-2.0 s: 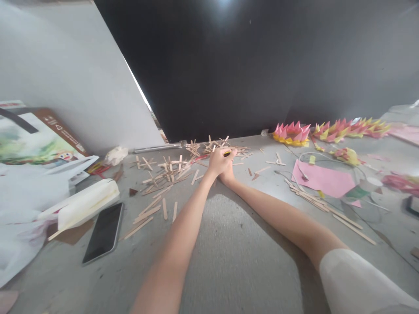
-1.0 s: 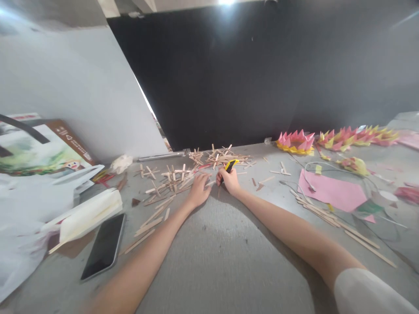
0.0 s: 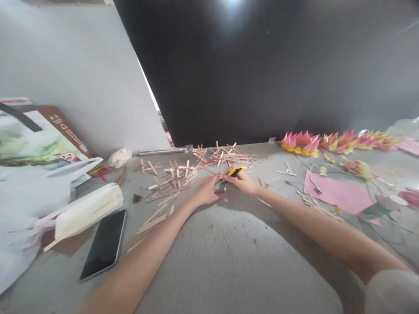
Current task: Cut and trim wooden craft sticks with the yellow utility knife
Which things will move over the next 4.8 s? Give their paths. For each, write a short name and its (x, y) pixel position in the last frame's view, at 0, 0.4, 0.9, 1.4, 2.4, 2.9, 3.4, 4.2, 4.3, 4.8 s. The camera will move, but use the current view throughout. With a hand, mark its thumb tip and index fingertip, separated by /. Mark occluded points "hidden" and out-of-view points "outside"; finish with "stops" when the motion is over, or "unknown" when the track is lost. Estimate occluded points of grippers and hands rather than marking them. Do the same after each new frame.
yellow and black utility knife: (234, 172) (240, 180) (245, 176) (246, 179) (240, 190) stops
left hand: (226, 195)/(225, 174) (225, 197)/(221, 172) (226, 195)/(220, 170) (225, 184)/(216, 168) (224, 182)/(218, 178) (224, 182)/(218, 176) stops
right hand: (223, 177)/(225, 179) (229, 180)/(226, 185) (235, 172)/(231, 178) (238, 178)/(236, 173) (234, 190)/(225, 182) stops

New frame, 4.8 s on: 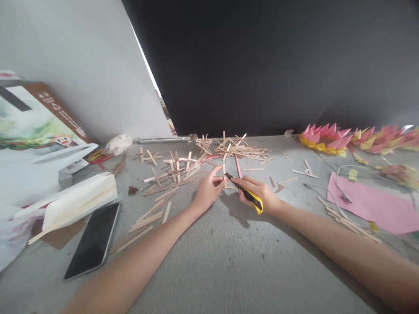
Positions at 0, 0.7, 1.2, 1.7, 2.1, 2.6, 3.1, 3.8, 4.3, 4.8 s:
yellow and black utility knife: (246, 193) (247, 193) (249, 191) (251, 186) (252, 184) (253, 184) (253, 180) (253, 176) (253, 175) (257, 174)
right hand: (240, 193)/(230, 182) (240, 192)/(230, 182) (242, 189)/(232, 180) (243, 187)/(234, 178) (243, 186)/(234, 178) (244, 184)/(235, 178) (246, 180)/(237, 175) (247, 176)/(238, 172) (247, 174)/(238, 170) (251, 172)/(242, 168)

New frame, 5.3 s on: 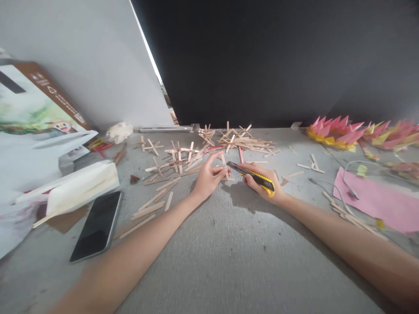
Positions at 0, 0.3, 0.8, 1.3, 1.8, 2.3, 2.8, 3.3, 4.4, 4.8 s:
yellow and black utility knife: (254, 176) (253, 177) (253, 178) (250, 181) (250, 182) (252, 179) (255, 173) (254, 168) (255, 171) (264, 181)
right hand: (246, 177)/(238, 168) (245, 177)/(236, 168) (245, 177)/(236, 170) (243, 180)/(235, 171) (243, 181)/(233, 171) (243, 178)/(235, 170) (247, 172)/(238, 166) (248, 167)/(239, 163) (248, 169)/(240, 163) (254, 171)/(248, 170)

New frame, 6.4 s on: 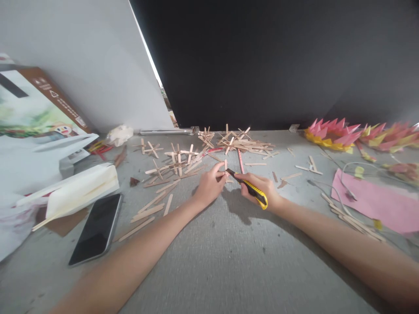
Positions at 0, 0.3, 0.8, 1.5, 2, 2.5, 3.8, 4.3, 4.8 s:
left hand: (228, 175)/(227, 165) (228, 175)/(227, 165) (228, 175)/(227, 165) (228, 173)/(229, 159) (231, 172)/(226, 157) (230, 173)/(226, 158) (230, 174)/(226, 158) (230, 174)/(226, 158) (230, 173)/(224, 155)

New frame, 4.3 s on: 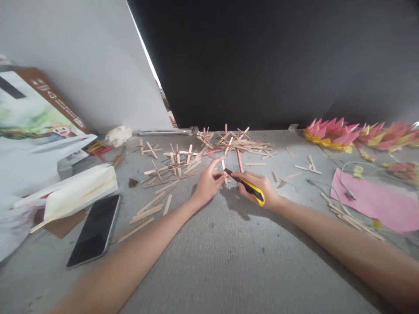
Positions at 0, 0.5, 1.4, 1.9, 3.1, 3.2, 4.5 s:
yellow and black utility knife: (247, 186) (250, 185) (249, 185) (249, 184) (250, 184) (250, 184) (254, 174)
left hand: (229, 174)/(225, 159) (229, 173)/(223, 155) (229, 173)/(224, 164) (228, 173)/(223, 171) (227, 173)/(225, 170) (228, 173)/(225, 160) (230, 174)/(224, 158)
right hand: (240, 185)/(232, 178) (241, 184)/(236, 172) (242, 184)/(235, 176) (242, 183)/(235, 175) (242, 183)/(235, 174) (243, 183)/(236, 175) (247, 171)/(239, 169)

